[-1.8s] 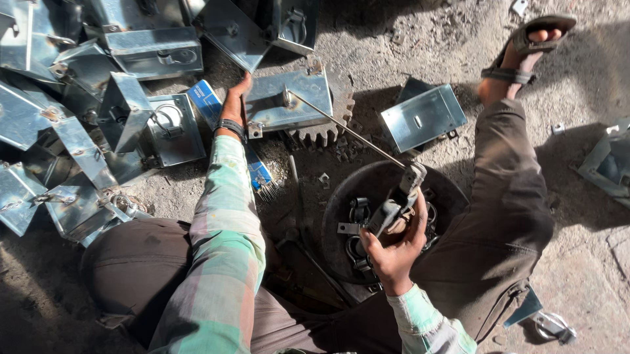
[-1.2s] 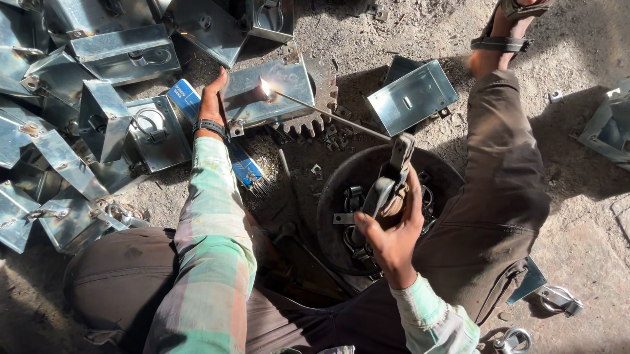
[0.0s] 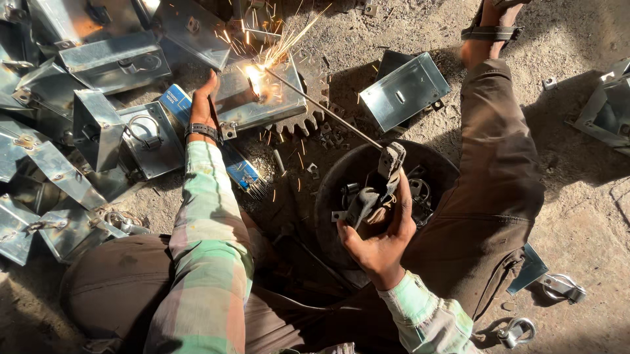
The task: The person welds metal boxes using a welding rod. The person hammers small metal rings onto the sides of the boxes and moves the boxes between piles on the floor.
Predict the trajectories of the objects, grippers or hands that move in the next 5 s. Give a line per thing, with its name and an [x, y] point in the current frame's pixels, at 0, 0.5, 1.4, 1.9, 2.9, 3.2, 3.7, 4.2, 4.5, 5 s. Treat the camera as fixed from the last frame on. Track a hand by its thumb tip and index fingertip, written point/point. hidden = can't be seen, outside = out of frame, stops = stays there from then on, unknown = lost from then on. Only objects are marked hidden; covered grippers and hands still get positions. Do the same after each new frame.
electrode holder with welding rod: [379, 187] [365, 188] [384, 226] [363, 206] [326, 198] [323, 197] [340, 209] [369, 209] [442, 196] [487, 118]
galvanized metal box: [258, 93] [259, 91] [276, 78] [280, 72] [282, 69] [286, 69] [280, 74] [287, 75] [303, 74] [307, 74]
left hand: [213, 69]/[229, 72] [213, 69]/[228, 70] [235, 35]/[234, 51] [241, 29]/[242, 47] [246, 29]/[241, 50] [247, 26]/[240, 32] [242, 30]/[236, 41] [249, 34]/[230, 53] [268, 32]/[255, 50] [269, 35]/[279, 24]
right hand: [347, 222]/[396, 165] [337, 217]/[383, 160] [348, 256]/[409, 213] [331, 238]/[382, 186] [299, 232]/[337, 185] [296, 229]/[334, 183] [302, 233]/[353, 195] [328, 233]/[389, 196] [389, 221]/[476, 214] [411, 127]/[528, 97]

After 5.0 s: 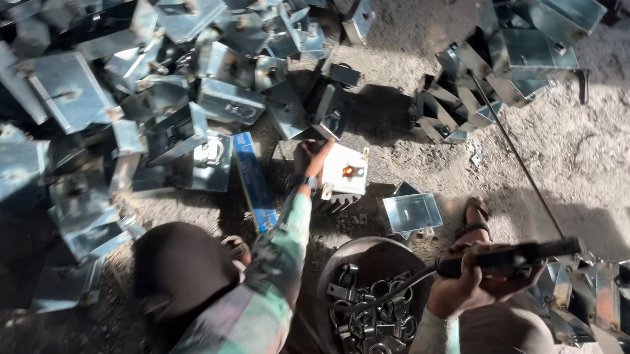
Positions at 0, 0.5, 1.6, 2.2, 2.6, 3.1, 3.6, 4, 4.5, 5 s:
electrode holder with welding rod: [512, 258] [567, 284] [502, 253] [415, 240] [400, 236] [404, 231] stops
galvanized metal box: [344, 170] [392, 14] hidden hidden hidden hidden hidden hidden hidden hidden
galvanized metal box: [412, 212] [412, 212] [413, 190] [330, 166] [326, 167] [335, 166] stops
metal ring with tab: hidden hidden hidden hidden hidden hidden hidden [346, 264] [350, 255] [405, 211]
left hand: [334, 134]/[337, 129] [396, 35]/[391, 18] [397, 217]/[393, 219] [346, 187]/[344, 187] [342, 180]/[328, 169] [326, 108]/[315, 107] [320, 107]/[312, 118] [338, 119]/[326, 123] [342, 128]/[342, 133] [398, 184]/[380, 195]
right hand: [475, 245]/[538, 254] [524, 283]/[571, 298] [500, 259]/[492, 254] [421, 237]/[408, 234] [403, 233]/[392, 232] [348, 281]/[360, 268] [380, 267]/[383, 267] [334, 282]/[339, 273] [375, 236]/[361, 238] [424, 223]/[414, 216]

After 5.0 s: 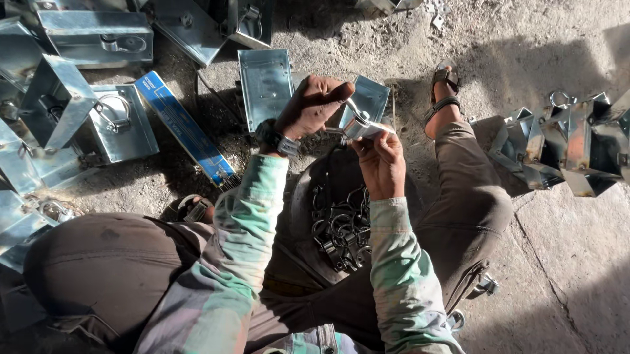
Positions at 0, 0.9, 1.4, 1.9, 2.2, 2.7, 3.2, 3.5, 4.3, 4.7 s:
metal ring with tab: [362, 123] [373, 139] [374, 146] [311, 67] [288, 68] [284, 74] [284, 75] [285, 74] [289, 67] [290, 74]
ball-peen hammer: hidden hidden hidden hidden hidden [269, 242] [273, 237] [274, 224] [288, 96] [279, 85]
left hand: [347, 93]/[331, 111] [384, 108]/[368, 108] [378, 108]/[374, 115] [303, 35]/[301, 48] [284, 45]/[283, 56] [277, 51]/[277, 55] [284, 46]/[277, 49] [280, 46]/[274, 48] [287, 43]/[272, 42] [287, 46]/[270, 37]
right hand: [384, 131]/[373, 126] [350, 141]/[375, 137] [363, 148]/[377, 128] [296, 201]/[302, 193] [278, 233]/[280, 233] [280, 255]/[288, 243] [280, 250]/[290, 245] [289, 241]/[291, 225] [308, 144]/[309, 139] [308, 139]/[313, 131]

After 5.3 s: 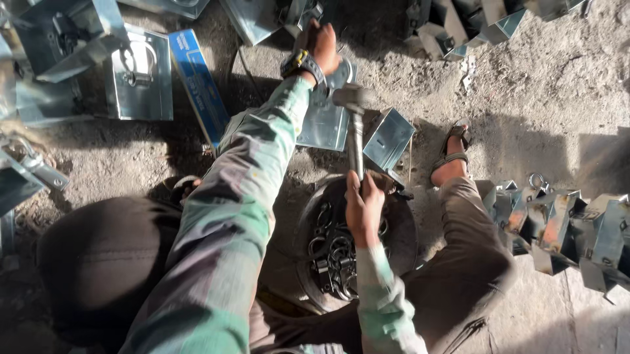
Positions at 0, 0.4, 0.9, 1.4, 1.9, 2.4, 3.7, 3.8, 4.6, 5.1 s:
galvanized metal box: [325, 110] [325, 110] [325, 110] [325, 110] [325, 110] [325, 110] [323, 103] [321, 101] [319, 90] [316, 49]
metal ring with tab: [337, 79] [333, 77] [334, 79] [331, 77] [332, 70] [327, 75] hidden hidden [314, 103] hidden
ball-peen hammer: [354, 132] [369, 127] [364, 125] [374, 115] [352, 131] [345, 140] [381, 130] [398, 128] [348, 130] [445, 126]
left hand: [338, 53]/[327, 33] [336, 57]/[326, 53] [333, 57]/[325, 50] [330, 55]/[325, 42] [330, 44]/[324, 39] [319, 98]/[332, 40] [320, 145]/[331, 86] [311, 137]/[328, 89] [315, 128]/[315, 117] [311, 41]/[310, 28]
right hand: [361, 171]/[357, 175] [363, 174]/[357, 186] [355, 171]/[353, 183] [361, 166]/[354, 173] [348, 173]/[345, 184] [339, 178]/[335, 192] [366, 175]/[354, 180] [377, 174]/[366, 179] [344, 161]/[347, 162] [403, 179]/[391, 184]

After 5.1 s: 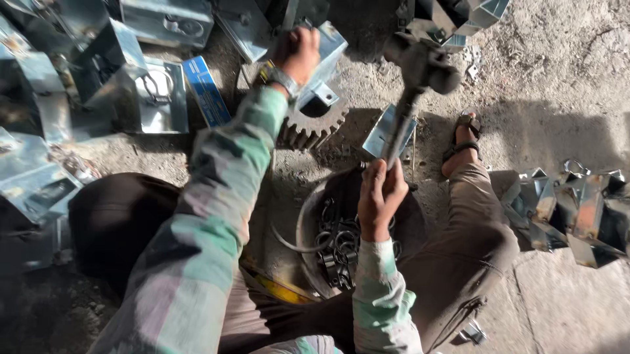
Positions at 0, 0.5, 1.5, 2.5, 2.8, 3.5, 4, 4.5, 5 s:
electrode holder with welding rod: [394, 178] [394, 178] [394, 178] [394, 178] [391, 187] [398, 212] [395, 219] [394, 213] [395, 211]
galvanized metal box: [313, 64] [311, 62] [282, 62] [301, 111] [301, 110] [305, 101] [303, 99] [305, 98] [307, 98]
metal ring with tab: hidden hidden [300, 36] [303, 105] [302, 106] [306, 94] stops
ball-peen hammer: [408, 103] [363, 127] [306, 182] [291, 230] stops
left hand: [310, 58]/[307, 47] [322, 40]/[313, 47] [269, 49]/[269, 47] [304, 108]/[306, 98] [300, 103]/[304, 100] [304, 90]/[303, 93] [302, 88]/[301, 91] [301, 87]/[304, 87] [308, 85]/[305, 86]
right hand: [380, 160]/[372, 168] [354, 171]/[352, 175] [294, 208]/[295, 219] [356, 178]/[349, 189] [400, 178]/[390, 174] [366, 207]/[392, 202] [360, 221]/[382, 213] [358, 215]/[378, 210] [359, 214]/[377, 207]

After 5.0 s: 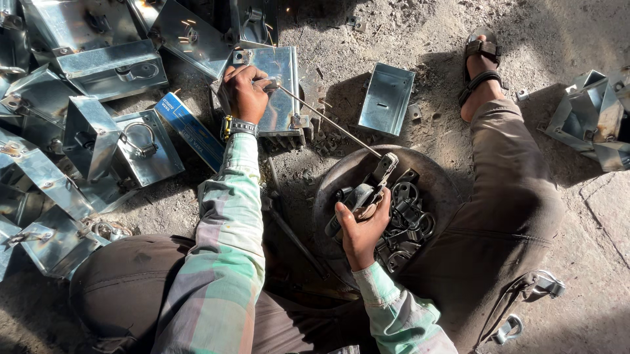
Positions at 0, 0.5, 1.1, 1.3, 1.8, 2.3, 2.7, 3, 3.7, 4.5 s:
electrode holder with welding rod: [370, 191] [367, 189] [357, 192] [357, 193] [363, 195] [355, 191] [356, 189] [357, 189] [365, 190] [356, 188]
right hand: [339, 202]/[363, 186] [337, 205]/[365, 186] [331, 210]/[359, 183] [329, 211]/[358, 183] [333, 213]/[363, 184] [325, 207]/[357, 181] [327, 207]/[357, 181] stops

